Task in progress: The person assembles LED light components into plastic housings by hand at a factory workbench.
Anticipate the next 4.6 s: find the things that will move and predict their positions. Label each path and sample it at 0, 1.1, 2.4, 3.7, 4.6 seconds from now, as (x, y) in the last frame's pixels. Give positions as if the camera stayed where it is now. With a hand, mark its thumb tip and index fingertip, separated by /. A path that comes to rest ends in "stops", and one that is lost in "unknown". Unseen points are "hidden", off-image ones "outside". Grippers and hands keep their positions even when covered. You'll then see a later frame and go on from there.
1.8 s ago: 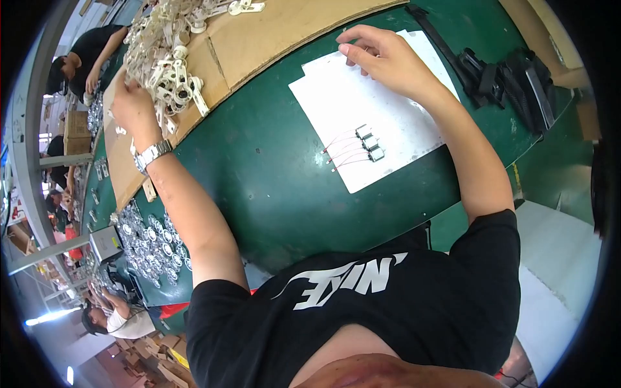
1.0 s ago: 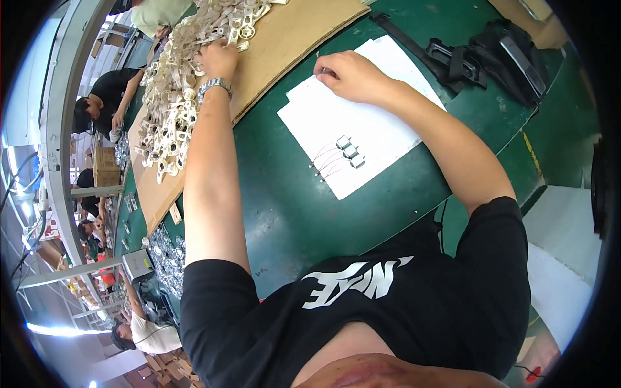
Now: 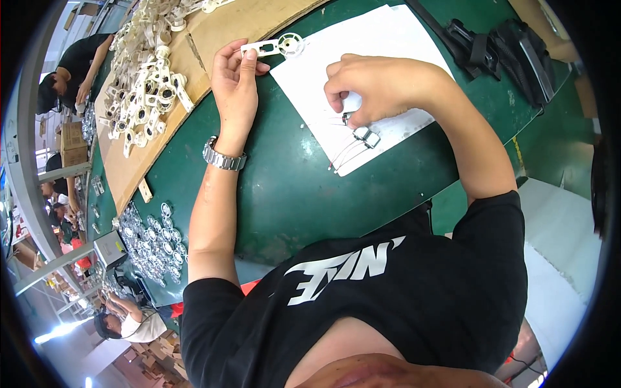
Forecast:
white plastic housing: (273, 47) (275, 48) (294, 54) (309, 59) (296, 55)
small metal component with wires: (349, 118) (329, 37) (315, 49) (325, 53) (314, 52)
left hand: (253, 52)/(246, 42) (251, 53)/(249, 43) (282, 62)/(271, 50) (291, 66)/(286, 54) (277, 60)/(272, 47)
right hand: (359, 115)/(347, 106) (325, 44)/(319, 33) (316, 59)/(313, 44) (325, 60)/(312, 46) (313, 51)/(302, 49)

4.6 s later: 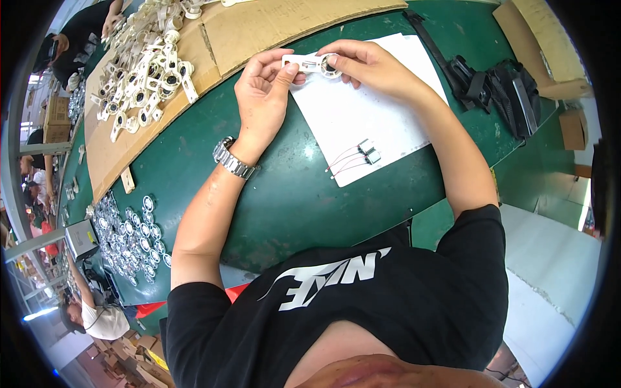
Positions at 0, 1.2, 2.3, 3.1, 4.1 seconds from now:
white plastic housing: (311, 65) (176, 25) hidden hidden hidden
small metal component with wires: (331, 65) (184, 19) hidden hidden hidden
small metal component with wires: (366, 146) (366, 146) (366, 158) (341, 73) (325, 70)
small metal component with wires: (373, 157) (373, 157) (373, 157) (351, 104) hidden
left hand: (295, 66)/(290, 52) (167, 40)/(167, 26) (252, 7)/outside (261, 49)/(264, 35) (274, 51)/(271, 34)
right hand: (329, 64)/(317, 60) (331, 70)/(325, 57) (369, 156)/(363, 139) (346, 76)/(346, 64) (329, 73)/(328, 66)

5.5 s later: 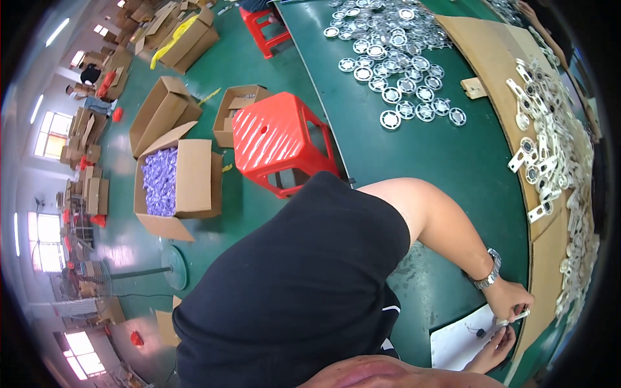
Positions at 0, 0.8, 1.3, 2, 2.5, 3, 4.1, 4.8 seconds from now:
white plastic housing: (515, 317) (515, 312) (517, 311) (514, 312) (514, 311) (538, 293) hidden hidden
small metal component with wires: hidden (505, 321) (509, 322) (504, 323) (506, 321) (530, 304) hidden hidden
left hand: (508, 321)/(523, 311) (510, 313)/(526, 306) (515, 313)/(529, 306) (512, 313)/(525, 308) (510, 309)/(525, 307) (537, 293)/(552, 283) (567, 205)/(568, 184) (559, 207)/(562, 194)
right hand: (503, 328)/(507, 325) (500, 324)/(506, 322) (506, 322)/(509, 319) (504, 318)/(507, 308) (504, 319)/(509, 309) (499, 327)/(509, 320) (470, 325)/(482, 324) (479, 322)/(484, 326)

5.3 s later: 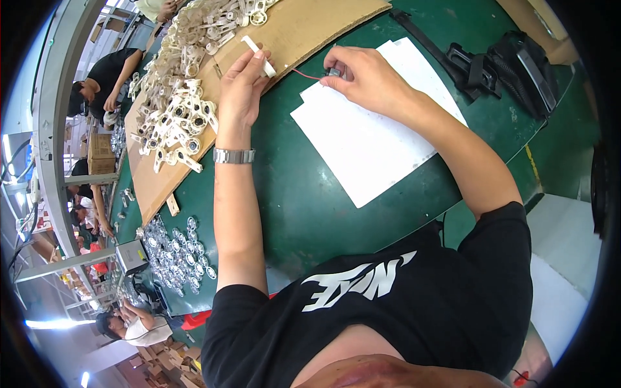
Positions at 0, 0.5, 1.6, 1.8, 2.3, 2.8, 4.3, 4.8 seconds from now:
white plastic housing: (259, 56) (282, 64) (305, 72) (302, 71) (287, 67) (301, 77) hidden hidden
small metal component with wires: (333, 73) (333, 70) (325, 67) (324, 72) (310, 70) (322, 83) hidden hidden
left hand: (257, 56)/(260, 52) (273, 63)/(290, 51) (309, 81)/(304, 62) (308, 79)/(304, 62) (291, 74)/(285, 55) unknown
right hand: (327, 82)/(334, 71) (326, 75)/(332, 65) (324, 75)/(326, 66) (326, 79)/(328, 71) (312, 77)/(314, 65) (315, 85)/(303, 76) (382, 55)/(401, 37) (407, 98)/(447, 72)

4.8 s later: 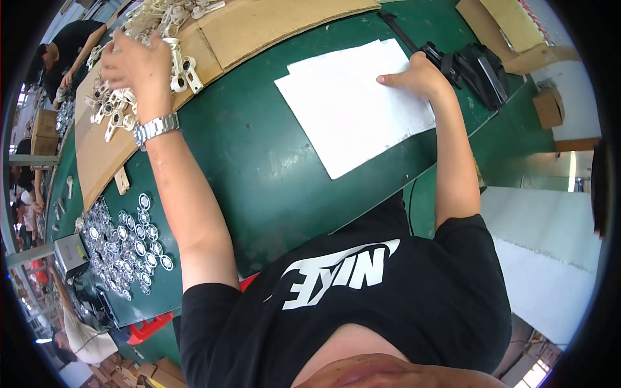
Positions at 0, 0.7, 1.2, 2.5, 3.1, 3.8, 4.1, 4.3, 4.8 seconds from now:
white paper sheets: (354, 107) (391, 59) (411, 82) hidden (437, 358) (486, 342) (486, 342) hidden hidden
left hand: (155, 33)/(118, 31) (335, 42)/(314, 7) (372, 58)/(326, 5) (555, 185)/(550, 165) (522, 182)/(517, 174) (463, 132)/(462, 121) (371, 99)/(368, 94) (374, 108)/(376, 104) (372, 121)/(382, 115)
right hand: (381, 81)/(415, 66) (435, 75)/(442, 61) (435, 107)/(445, 83) (521, 315)/(518, 317) (439, 374)/(434, 379) (536, 280)/(540, 281) (545, 148)/(551, 141) (554, 82)/(556, 75) (559, 47)/(559, 51)

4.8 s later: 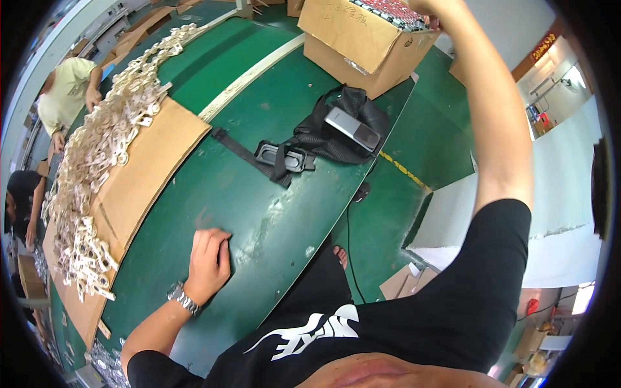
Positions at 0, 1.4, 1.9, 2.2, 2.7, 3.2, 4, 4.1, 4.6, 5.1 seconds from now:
sheet of wired metal components: (393, 12) (393, 12) (375, 8) (378, 8) (377, 13) (374, 9) (388, 3) outside outside (230, 89)
left hand: (224, 243)/(226, 237) outside/(317, 10) (366, 4)/(358, 16) (350, 5)/(351, 10) (337, 15)/(341, 13) (355, 2)/(350, 10) outside/(357, 3) outside/(349, 2) outside/(306, 0) (212, 105)/(216, 122)
right hand: (420, 11)/(424, 15) (406, 1)/(405, 8) (381, 2)/(388, 19) (381, 6)/(389, 17) (382, 14)/(383, 18) (372, 13)/(378, 14) outside outside outside (259, 67)/(268, 61)

